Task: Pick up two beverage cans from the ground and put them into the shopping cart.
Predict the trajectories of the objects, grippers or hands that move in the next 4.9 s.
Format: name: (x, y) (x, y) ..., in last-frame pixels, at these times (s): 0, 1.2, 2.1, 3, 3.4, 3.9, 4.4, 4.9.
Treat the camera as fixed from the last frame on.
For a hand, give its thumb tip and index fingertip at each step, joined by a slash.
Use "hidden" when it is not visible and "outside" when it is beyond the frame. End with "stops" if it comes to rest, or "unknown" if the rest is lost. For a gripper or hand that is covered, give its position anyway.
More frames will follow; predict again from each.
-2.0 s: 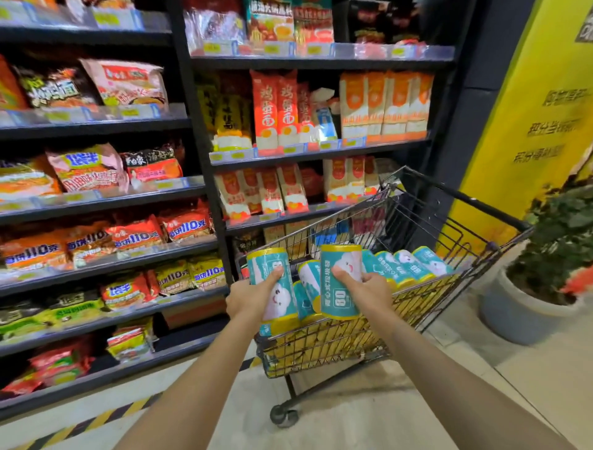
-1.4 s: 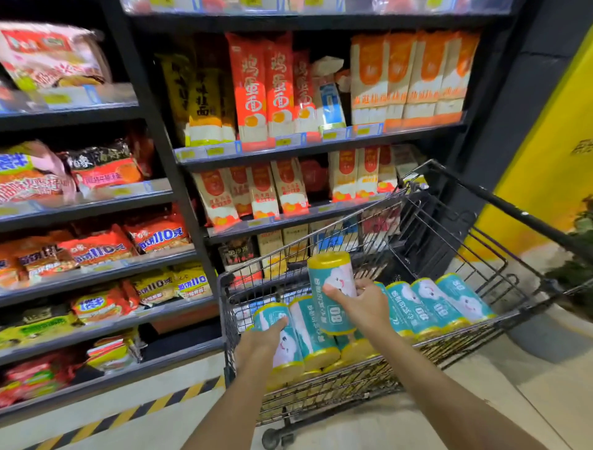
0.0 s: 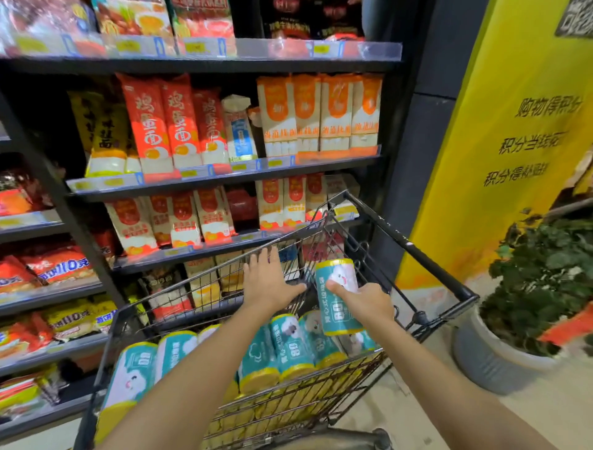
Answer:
teal can with yellow lid: (339, 296) (390, 289) hidden hidden hidden hidden hidden hidden
left hand: (306, 279)/(271, 240) (323, 270)/(290, 244) (203, 443)/outside unknown
right hand: (326, 277)/(349, 301) (350, 304)/(374, 299) (221, 378)/(200, 315) unknown

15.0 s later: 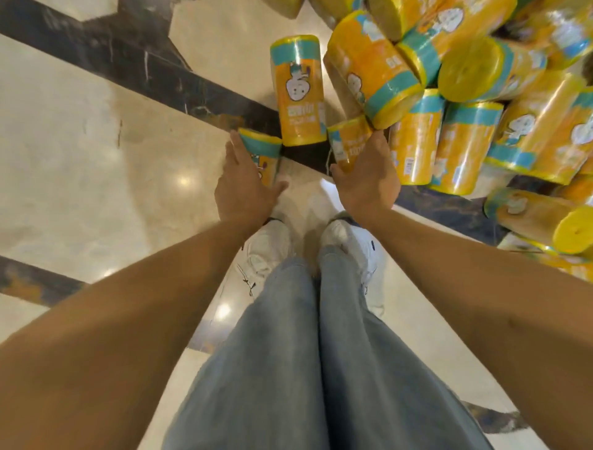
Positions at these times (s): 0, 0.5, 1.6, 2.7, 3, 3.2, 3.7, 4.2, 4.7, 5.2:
orange can with teal band: (259, 160) (254, 134) hidden hidden hidden hidden hidden hidden outside outside
orange can with teal band: (351, 145) (357, 136) hidden hidden hidden hidden hidden outside outside outside
left hand: (285, 174)/(232, 129) (286, 141)/(199, 68) unknown
right hand: (334, 159)/(371, 134) (334, 144)/(396, 97) unknown

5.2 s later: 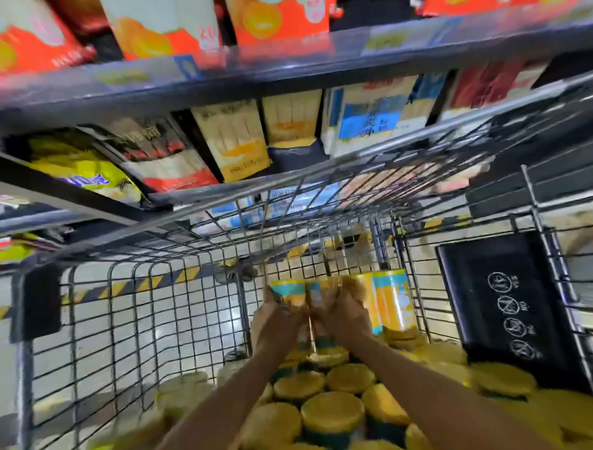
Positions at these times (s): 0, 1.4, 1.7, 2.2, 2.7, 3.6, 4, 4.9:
orange can with teal band: (289, 311) (306, 390) hidden hidden hidden hidden hidden hidden
orange can with teal band: (326, 308) (354, 388) hidden hidden hidden hidden hidden hidden
left hand: (309, 305)/(279, 294) (272, 275)/(218, 211) unknown
right hand: (308, 303)/(332, 296) (308, 266)/(333, 202) outside/(173, 290) unknown

